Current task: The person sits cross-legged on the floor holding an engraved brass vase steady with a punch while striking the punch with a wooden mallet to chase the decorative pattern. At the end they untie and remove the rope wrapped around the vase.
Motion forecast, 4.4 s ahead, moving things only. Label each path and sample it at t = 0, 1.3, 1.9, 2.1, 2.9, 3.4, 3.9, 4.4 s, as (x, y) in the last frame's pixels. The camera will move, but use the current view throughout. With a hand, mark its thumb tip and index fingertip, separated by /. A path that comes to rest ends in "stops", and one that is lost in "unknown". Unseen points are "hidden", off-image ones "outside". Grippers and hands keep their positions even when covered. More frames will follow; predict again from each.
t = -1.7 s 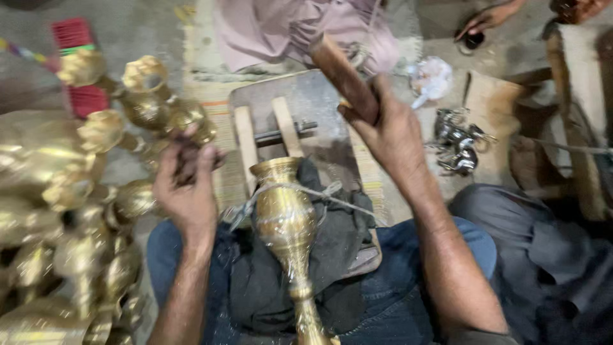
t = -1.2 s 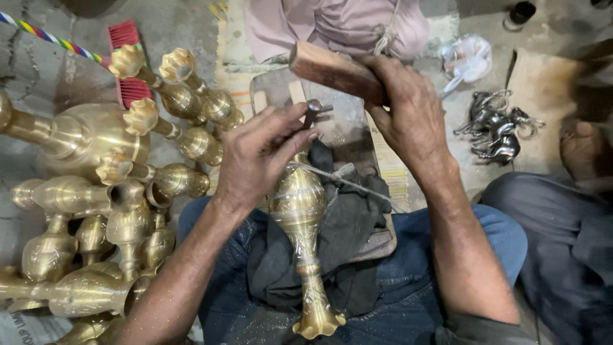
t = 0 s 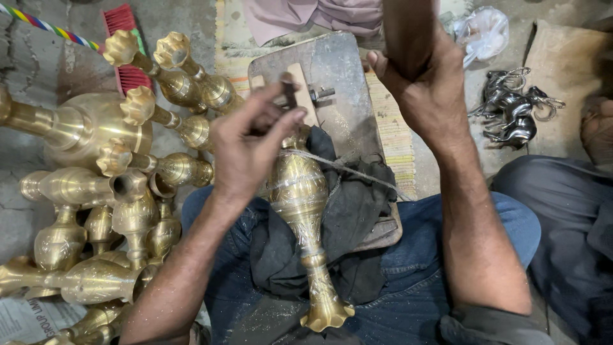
wooden mallet: (410, 38) (360, 84) (405, 61) (373, 85) (386, 64) (398, 46) (370, 81) (372, 77)
metal punch: (289, 94) (307, 116) (303, 108) (303, 117) (317, 107) (314, 99) (309, 111) (310, 106)
left hand: (297, 111)/(289, 88) (314, 132)/(308, 104) (308, 132)/(299, 98) (309, 132)/(301, 96) (314, 136)/(315, 100) (311, 129)/(308, 97) (308, 132)/(305, 100) (307, 133)/(308, 101)
right hand: (373, 64)/(392, 36) (382, 79)/(393, 58) (387, 71)/(415, 43) (395, 74)/(405, 57) (398, 69)/(417, 58) (389, 83)/(395, 67) (395, 83)/(407, 65) (395, 69)/(409, 60)

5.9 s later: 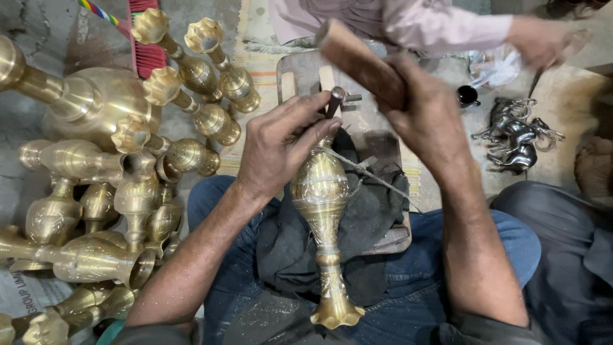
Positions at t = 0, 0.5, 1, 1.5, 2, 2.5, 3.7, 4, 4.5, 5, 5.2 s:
wooden mallet: (369, 69) (398, 77) (418, 59) (390, 88) (399, 72) (412, 64) (377, 69) (411, 57) (385, 90) (429, 43) (410, 46)
metal punch: (334, 103) (338, 108) (328, 98) (335, 116) (339, 104) (336, 105) (317, 119) (321, 115) (330, 120) (334, 110) (333, 105)
left hand: (335, 130)/(332, 100) (336, 133)/(337, 104) (331, 123)/(332, 93) (334, 135)/(339, 106) (330, 132)/(334, 102) (329, 134)/(331, 108) (319, 136)/(321, 107) (323, 136)/(322, 107) (330, 132)/(331, 109) (335, 129)/(335, 101) (335, 129)/(332, 101)
right hand: (371, 100)/(377, 70) (409, 80)/(424, 60) (408, 81)/(428, 62) (404, 82)/(421, 63) (411, 86)/(426, 70) (415, 93)/(429, 82) (406, 64)/(416, 39) (424, 75)/(430, 48) (425, 94)/(432, 76) (423, 78)/(432, 35) (439, 71)/(438, 25)

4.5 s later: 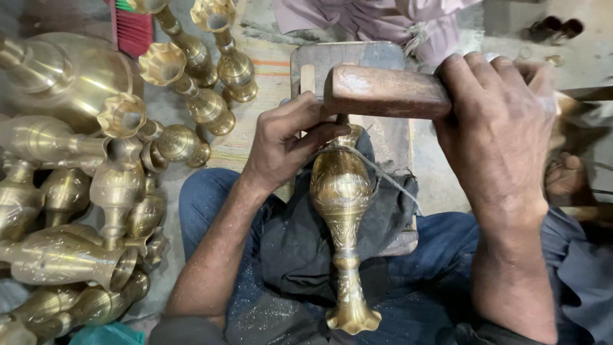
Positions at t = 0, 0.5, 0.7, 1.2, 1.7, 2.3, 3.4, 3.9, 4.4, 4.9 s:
wooden mallet: (402, 94) (458, 52) (436, 52) (417, 70) (409, 82) (374, 85) (378, 58) (404, 76) (427, 62) (459, 63)
metal punch: (342, 119) (348, 109) (348, 104) (343, 107) (337, 118) (329, 118) (352, 95) (347, 99) (340, 82) (360, 99)
left hand: (341, 131)/(346, 107) (346, 128)/(352, 100) (347, 128)/(348, 99) (347, 130)/(347, 107) (343, 133)/(343, 112) (334, 134)/(332, 119) (347, 122)/(350, 86) (343, 122)/(347, 88) (334, 113)/(337, 85) (346, 126)/(356, 95)
right hand: (440, 101)/(454, 85) (446, 86)/(465, 45) (461, 81)/(470, 35) (472, 83)/(476, 47) (457, 86)/(468, 57) (410, 64)/(416, 55) (375, 99)/(388, 71) (422, 82)/(447, 68) (425, 81)/(445, 67) (421, 73)/(432, 72)

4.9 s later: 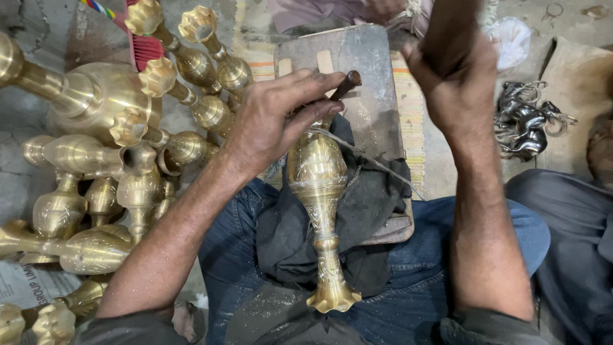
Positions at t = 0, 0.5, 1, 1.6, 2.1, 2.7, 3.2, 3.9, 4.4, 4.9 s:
wooden mallet: (450, 34) (392, 58) (396, 53) (390, 60) (397, 57) (381, 57) (406, 33) (339, 74) (391, 28) (395, 57)
metal punch: (346, 86) (338, 85) (339, 80) (334, 89) (336, 81) (314, 93) (314, 93) (264, 76) (347, 88) (344, 93)
left hand: (335, 115)/(341, 83) (333, 110)/(336, 80) (331, 110)/(336, 79) (332, 112)/(338, 79) (330, 107)/(335, 81) (320, 115)/(319, 86) (321, 118)/(319, 86) (282, 95)/(278, 71) (340, 118)/(346, 82) (341, 114)/(342, 84)
right hand: (411, 51)/(422, 48) (416, 70)/(423, 54) (417, 56)/(431, 45) (410, 64)/(423, 34) (420, 68)/(428, 39) (449, 60)/(450, 51) (418, 64)/(427, 46) (341, 124)/(340, 118) (388, 54)/(400, 33) (406, 41)/(423, 34)

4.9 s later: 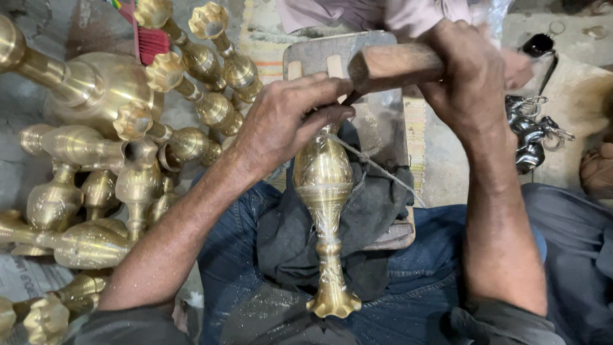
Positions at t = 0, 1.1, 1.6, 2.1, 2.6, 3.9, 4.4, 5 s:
wooden mallet: (402, 65) (403, 58) (406, 56) (394, 60) (392, 81) (394, 42) (432, 44) (452, 37)
metal punch: (351, 98) (351, 93) (347, 92) (324, 98) (321, 108) (354, 89) (355, 89) (350, 90)
left hand: (347, 118)/(350, 89) (341, 120)/(347, 92) (337, 119)/(342, 93) (325, 120)/(330, 93) (324, 120)/(328, 93) (345, 118)/(354, 87) (343, 117)/(348, 86) (341, 118)/(346, 85)
right hand: (414, 50)/(432, 43) (410, 69)/(428, 43) (414, 59)/(436, 38) (438, 64)/(446, 48) (438, 76)/(443, 61) (388, 75)/(399, 41) (415, 56)/(429, 44) (425, 53)/(440, 40)

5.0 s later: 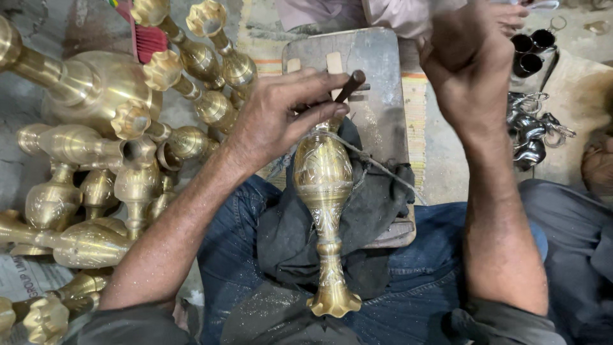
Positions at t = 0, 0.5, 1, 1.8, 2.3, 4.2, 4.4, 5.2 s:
wooden mallet: (452, 34) (458, 28) (444, 33) (477, 61) (419, 67) (501, 39) (341, 73) (408, 41)
metal punch: (350, 87) (345, 85) (342, 88) (320, 96) (324, 99) (302, 87) (279, 88) (345, 91)
left hand: (340, 116)/(346, 83) (337, 113)/(341, 83) (333, 117)/(339, 85) (328, 121)/(328, 91) (328, 122)/(329, 88) (315, 116)/(307, 87) (296, 103)/(288, 81) (343, 119)/(344, 86)
right hand: (425, 50)/(440, 37) (421, 55)/(430, 48) (417, 62)/(434, 51) (453, 82)/(468, 50) (446, 80)/(454, 59) (462, 42)/(474, 39) (362, 116)/(368, 95) (394, 71)/(410, 38)

